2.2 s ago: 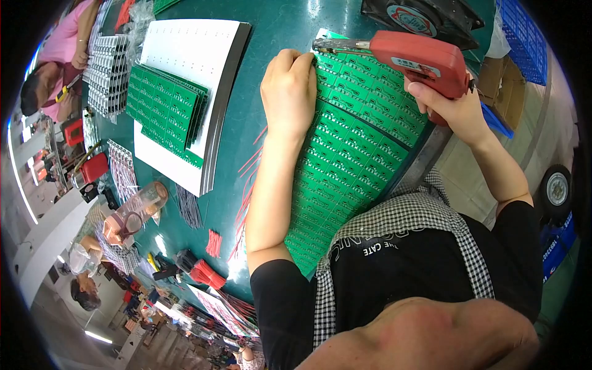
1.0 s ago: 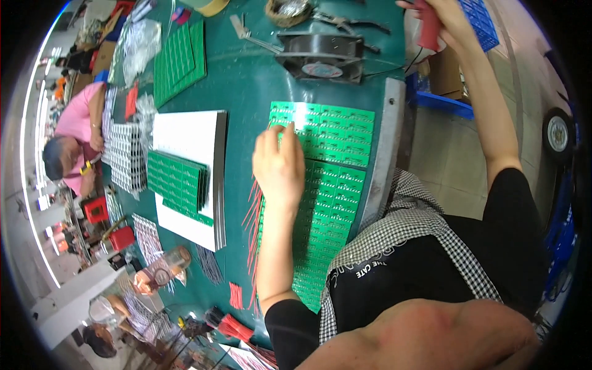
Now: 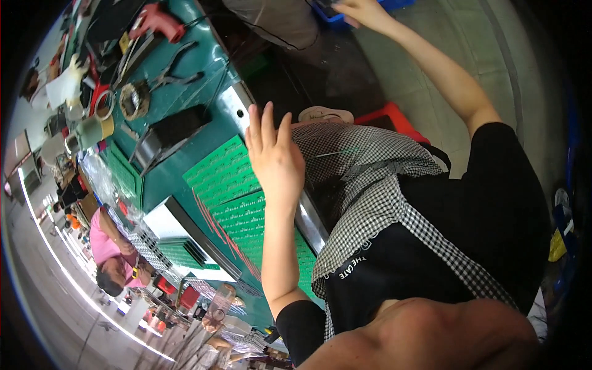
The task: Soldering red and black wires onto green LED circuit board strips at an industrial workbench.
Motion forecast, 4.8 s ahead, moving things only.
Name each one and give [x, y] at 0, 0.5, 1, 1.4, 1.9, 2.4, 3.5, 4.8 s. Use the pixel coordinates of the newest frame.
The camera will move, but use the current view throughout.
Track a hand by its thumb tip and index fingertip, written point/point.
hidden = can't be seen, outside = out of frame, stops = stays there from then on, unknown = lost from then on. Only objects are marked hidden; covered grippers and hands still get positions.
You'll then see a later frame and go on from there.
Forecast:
red soldering gun: [154, 20] [154, 20] [154, 20] [154, 20] [154, 20] [154, 20] outside [200, 139]
left hand: [284, 140]/[286, 117] [289, 156]/[280, 122] unknown
right hand: [336, 12]/[341, 15] [362, 99]/[364, 99] [347, 94]/[348, 95] [338, 84]/[338, 88] [340, 89]/[342, 91] [378, 78]/[380, 76] [181, 8]/outside [208, 165]/[214, 151]

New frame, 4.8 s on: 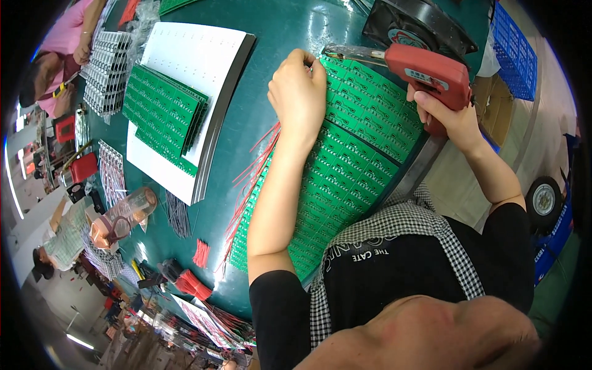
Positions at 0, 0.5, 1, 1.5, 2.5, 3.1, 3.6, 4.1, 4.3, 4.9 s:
red soldering gun: [426, 74] [421, 72] [421, 74] [484, 131] [499, 182] [508, 144] [475, 125] [490, 140] [485, 140] [483, 138]
small bunch of black wires: hidden hidden hidden hidden hidden hidden hidden [181, 182] [177, 183] [163, 189]
single red wire: hidden hidden hidden hidden [304, 73] [275, 109] stops
left hand: [315, 64]/[311, 67] [314, 63]/[310, 66] [314, 62]/[310, 65] [324, 67]/[313, 55] [308, 83]/[292, 66] [302, 109]/[284, 91] [187, 203]/[165, 203] [184, 193]/[175, 187] [178, 195]/[171, 190] [166, 197]/[163, 189]
right hand: [416, 95]/[414, 90] [412, 96]/[411, 89] [413, 100]/[407, 86] [473, 151]/[469, 123] [491, 198]/[497, 168] [502, 164]/[499, 130] [472, 148]/[461, 117] [482, 160]/[476, 129] [476, 159]/[471, 128] [474, 159]/[468, 127]

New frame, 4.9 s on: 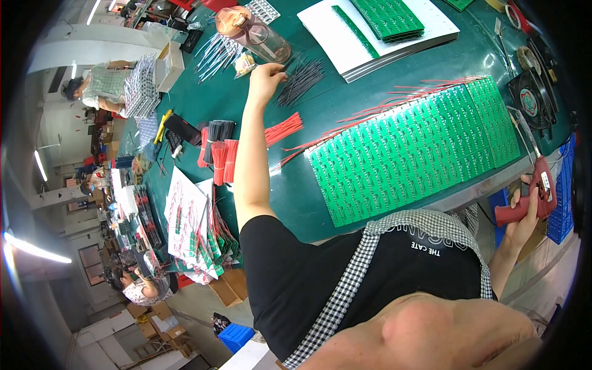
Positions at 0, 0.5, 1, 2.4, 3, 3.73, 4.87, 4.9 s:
red soldering gun: [541, 185] [542, 182] [520, 177] [404, 117] [445, 127] [467, 135] [427, 149] [427, 150]
small bunch of black wires: [285, 67] [292, 80] [405, 169] [285, 173] [287, 156] [304, 124] [399, 194] [397, 196]
left hand: [282, 73]/[284, 67] [297, 80]/[302, 78] [402, 170]/[412, 168] [321, 168]/[328, 157] [334, 135]/[327, 131] [307, 129]/[311, 129] [409, 182]/[415, 188] [409, 184]/[415, 189]
right hand: [535, 189]/[536, 172] [536, 185]/[538, 168] [498, 184]/[510, 155] [413, 125]/[392, 118] [448, 137]/[431, 123] [471, 145]/[455, 132] [414, 179]/[429, 127] [414, 181]/[428, 128]

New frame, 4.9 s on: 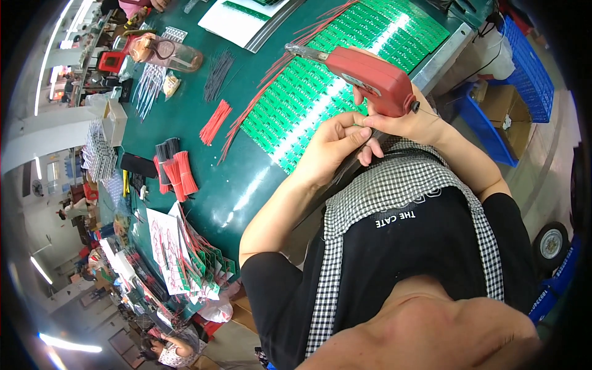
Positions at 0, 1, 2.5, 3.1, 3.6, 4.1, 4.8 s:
red soldering gun: [367, 78] [383, 105] [346, 119] [341, 119] stops
small bunch of black wires: [359, 143] [353, 150] [260, 158] [262, 156] [262, 156] hidden hidden
left hand: [367, 125]/[377, 129] [363, 132]/[370, 133] [266, 163]/[265, 150] stops
right hand: [370, 118]/[357, 55] [397, 118]/[368, 76] [343, 151]/[342, 139] [340, 149]/[343, 141] [341, 151]/[343, 140] [341, 156]/[337, 139] [337, 151]/[335, 135]

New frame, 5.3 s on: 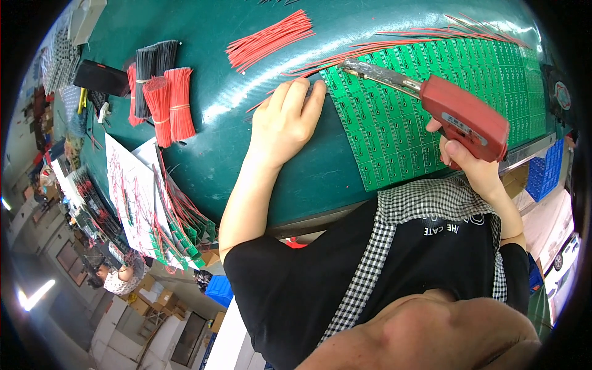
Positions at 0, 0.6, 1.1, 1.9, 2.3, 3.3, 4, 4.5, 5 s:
red soldering gun: [460, 114] [449, 111] [433, 107] [447, 108] [447, 104] [446, 112] [453, 111] [463, 105] [455, 109]
small bunch of black wires: hidden hidden hidden hidden hidden [257, 106] [257, 104] [257, 100] [269, 90]
left hand: [308, 102]/[315, 86] [299, 100]/[312, 86] [303, 104]/[316, 84] [305, 104]/[313, 84] [310, 100]/[322, 79] [319, 97]/[324, 80] [319, 96]/[324, 78] [315, 94]/[325, 74] [333, 87]/[339, 72]
right hand: [440, 145]/[432, 113] [436, 139]/[432, 114] [422, 141]/[421, 120] [435, 139]/[431, 113] [438, 134]/[432, 110] [434, 144]/[431, 117] [439, 143]/[435, 112] [451, 132]/[446, 106] [445, 136]/[441, 118]

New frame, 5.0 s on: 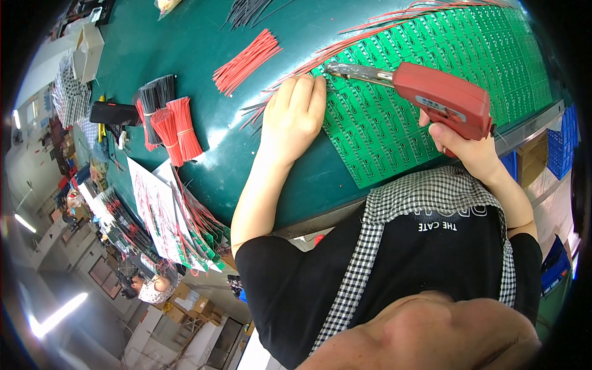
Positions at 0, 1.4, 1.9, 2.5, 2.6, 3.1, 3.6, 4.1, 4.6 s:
red soldering gun: [438, 97] [455, 94] [449, 97] [460, 91] [462, 93] [461, 95] [454, 101] [459, 95] [456, 95]
small bunch of black wires: [256, 107] [267, 89] [267, 88] [266, 86] [272, 86] [287, 66] stops
left hand: [315, 94]/[318, 79] [324, 90]/[329, 71] [325, 90]/[329, 71] [325, 87]/[327, 71] [325, 88]/[328, 70] [331, 83]/[341, 64] stops
right hand: [429, 128]/[426, 109] [444, 123]/[442, 111] [440, 128]/[439, 109] [451, 122]/[445, 95] [452, 121]/[446, 96] [451, 124]/[448, 107] [443, 131]/[443, 107] [448, 124]/[446, 107] [444, 125]/[443, 108]

